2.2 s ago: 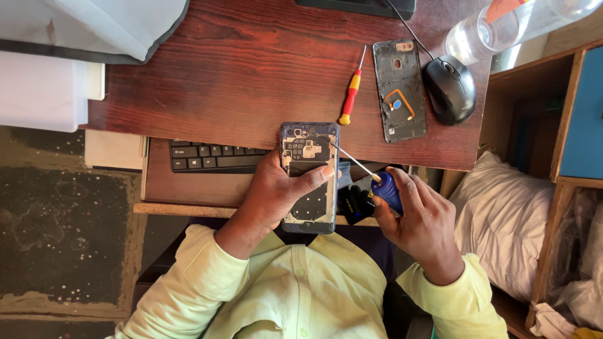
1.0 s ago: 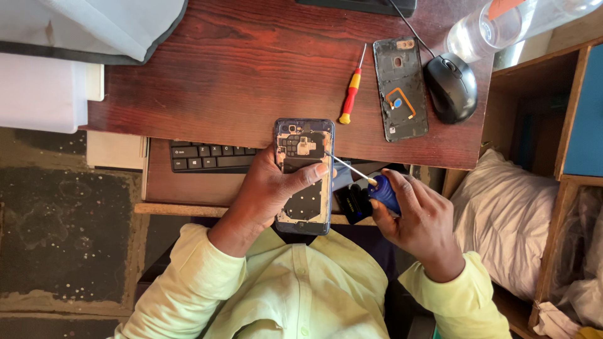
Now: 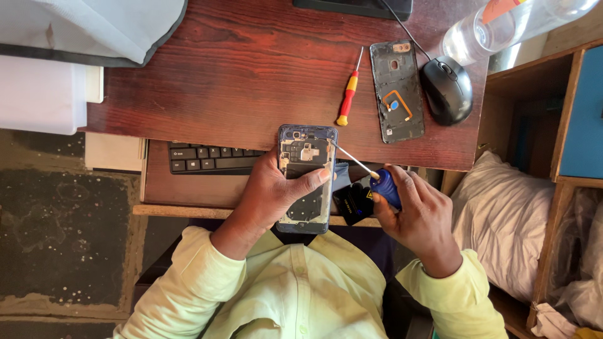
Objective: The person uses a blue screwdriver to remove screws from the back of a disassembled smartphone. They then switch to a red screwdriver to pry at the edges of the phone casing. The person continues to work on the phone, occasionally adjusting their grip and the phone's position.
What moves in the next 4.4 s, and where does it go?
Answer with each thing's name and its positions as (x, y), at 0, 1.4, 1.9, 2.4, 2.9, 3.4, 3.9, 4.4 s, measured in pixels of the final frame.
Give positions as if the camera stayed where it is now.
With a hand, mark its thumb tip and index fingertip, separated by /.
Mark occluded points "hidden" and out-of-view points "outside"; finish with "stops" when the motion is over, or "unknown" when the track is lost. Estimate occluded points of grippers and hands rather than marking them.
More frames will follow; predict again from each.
blue disassembled smartphone body: (305, 179) (303, 183) (275, 193) (309, 171) (318, 175) (318, 176) (316, 176) (311, 178)
blue-handled screwdriver: (384, 186) (391, 185) (393, 180) (369, 218) (345, 207) (343, 207) (344, 209) (364, 199)
left hand: (325, 174)/(326, 157) (322, 184)/(322, 167) (293, 206)/(293, 189) (323, 177)/(319, 159) (331, 181)/(325, 165) (331, 182)/(325, 169) (330, 179)/(322, 166) (325, 177)/(319, 158)
right hand: (375, 193)/(390, 164) (380, 191)/(396, 163) (386, 187)/(402, 158) (364, 227)/(368, 207) (335, 213)/(352, 191) (333, 212)/(349, 192) (335, 212)/(351, 192) (353, 200)/(369, 184)

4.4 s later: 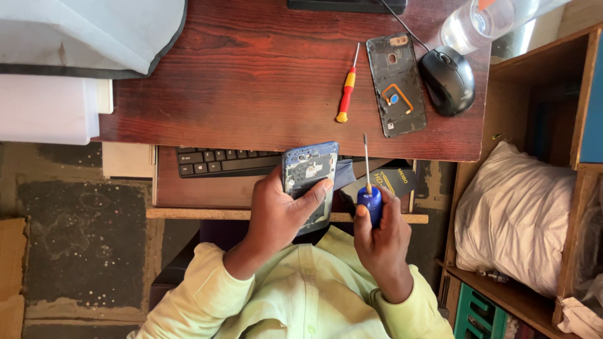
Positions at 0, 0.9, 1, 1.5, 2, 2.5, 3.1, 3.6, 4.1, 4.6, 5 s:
blue disassembled smartphone body: (309, 186) (283, 76) (284, 78) (289, 75) (289, 75) (289, 75) (289, 75) (331, 54) (318, 72) (301, 120) (315, 164)
blue-handled screwdriver: (370, 202) (367, 202) (366, 202) (384, 209) (393, 222) (433, 253) (463, 237) (409, 222) (384, 207) (387, 208) (386, 202)
left hand: (328, 182)/(321, 163) (283, 66)/(263, 27) (281, 69)/(262, 30) (336, 177)/(358, 160) (333, 193)/(328, 182) (277, 178)/(275, 172) (425, 271)/(437, 220) (315, 85)/(281, 37) (315, 94)/(281, 53) (304, 117)/(304, 99) (305, 153)/(336, 134)
right hand: (360, 204)/(375, 187) (365, 204)/(362, 189) (363, 204)/(361, 189) (373, 216)/(385, 190) (387, 238)/(393, 199) (413, 260)/(414, 223) (464, 250)/(461, 220) (408, 232)/(399, 209) (385, 213)/(375, 197) (392, 214)/(379, 191) (382, 208)/(383, 185)

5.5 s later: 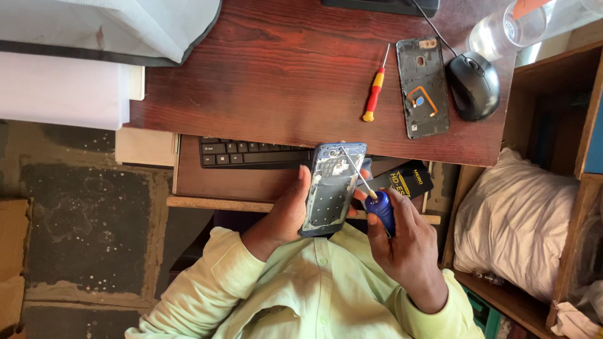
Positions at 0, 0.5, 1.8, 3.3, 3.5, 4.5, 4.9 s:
blue disassembled smartphone body: (333, 188) (332, 192) (332, 192) (335, 192) (334, 191) (330, 179) (289, 110)
blue-handled screwdriver: (380, 207) (377, 209) (371, 210) (374, 206) (373, 206) (380, 198) (362, 139)
left hand: (300, 166)/(357, 163) (303, 169)/(355, 167) (303, 169)/(354, 164) (306, 168)/(357, 165) (306, 168)/(356, 164) (295, 144)/(355, 148) (273, 78)/(291, 80)
right hand: (372, 216)/(385, 191) (370, 217)/(384, 190) (363, 216)/(376, 192) (364, 211)/(381, 188) (364, 213)/(381, 188) (369, 206)/(385, 177) (358, 125)/(370, 131)

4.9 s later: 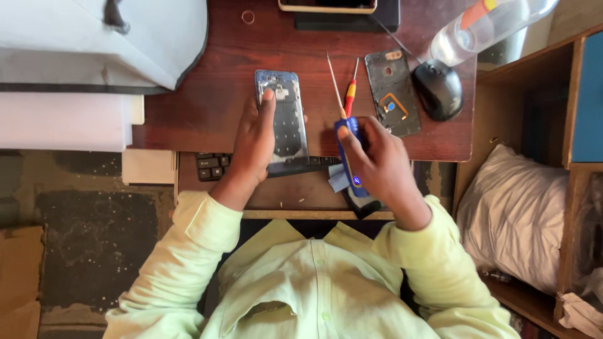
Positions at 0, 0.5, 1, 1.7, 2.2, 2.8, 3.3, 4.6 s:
blue disassembled smartphone body: (283, 122) (295, 90) (282, 85) stops
blue-handled screwdriver: (351, 147) (347, 134) (290, 150) (308, 124) (292, 120) (286, 125) (230, 160) (235, 128)
left hand: (268, 93)/(284, 95) (286, 76)/(262, 50) (300, 172)/(299, 135) (318, 152)/(314, 115) (304, 143)/(292, 108) (298, 146)/(287, 115) (244, 163)/(239, 146) (252, 131)/(244, 112)
right hand: (346, 134)/(357, 140) (353, 124)/(347, 117) (297, 220)/(309, 162) (254, 286)/(231, 263) (267, 324)/(239, 309) (252, 302)/(246, 274) (256, 279)/(257, 267) outside

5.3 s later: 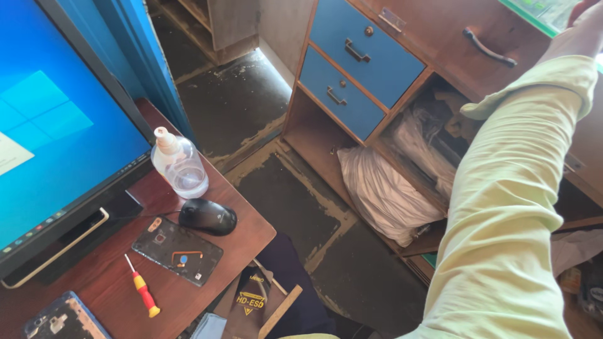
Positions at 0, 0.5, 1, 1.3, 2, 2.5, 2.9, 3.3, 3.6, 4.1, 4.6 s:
blue disassembled smartphone body: (68, 322) (68, 322) (68, 322) (68, 322) (118, 308) outside outside outside outside stops
blue-handled screwdriver: hidden hidden outside outside outside (230, 331) outside outside outside outside outside

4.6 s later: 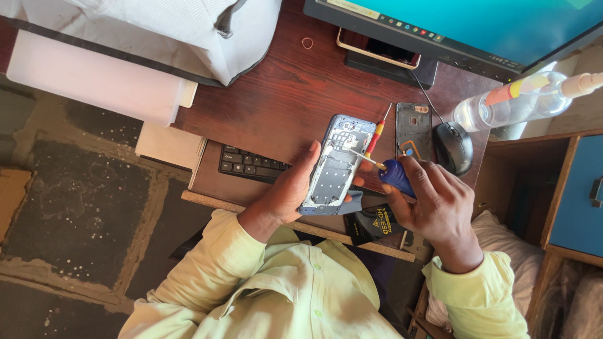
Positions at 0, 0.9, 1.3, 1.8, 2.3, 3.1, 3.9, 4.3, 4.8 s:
blue-handled screwdriver: (396, 175) (403, 179) (394, 183) (395, 181) (391, 185) (386, 191) (386, 192) (396, 190) (387, 191)
right hand: (386, 181)/(402, 153) (391, 184)/(409, 159) (386, 190)/(400, 163) (385, 187)/(400, 163) (379, 191)/(395, 166) (378, 199)/(394, 171) (379, 199)/(394, 171) (384, 195)/(402, 169) (378, 198)/(393, 171)

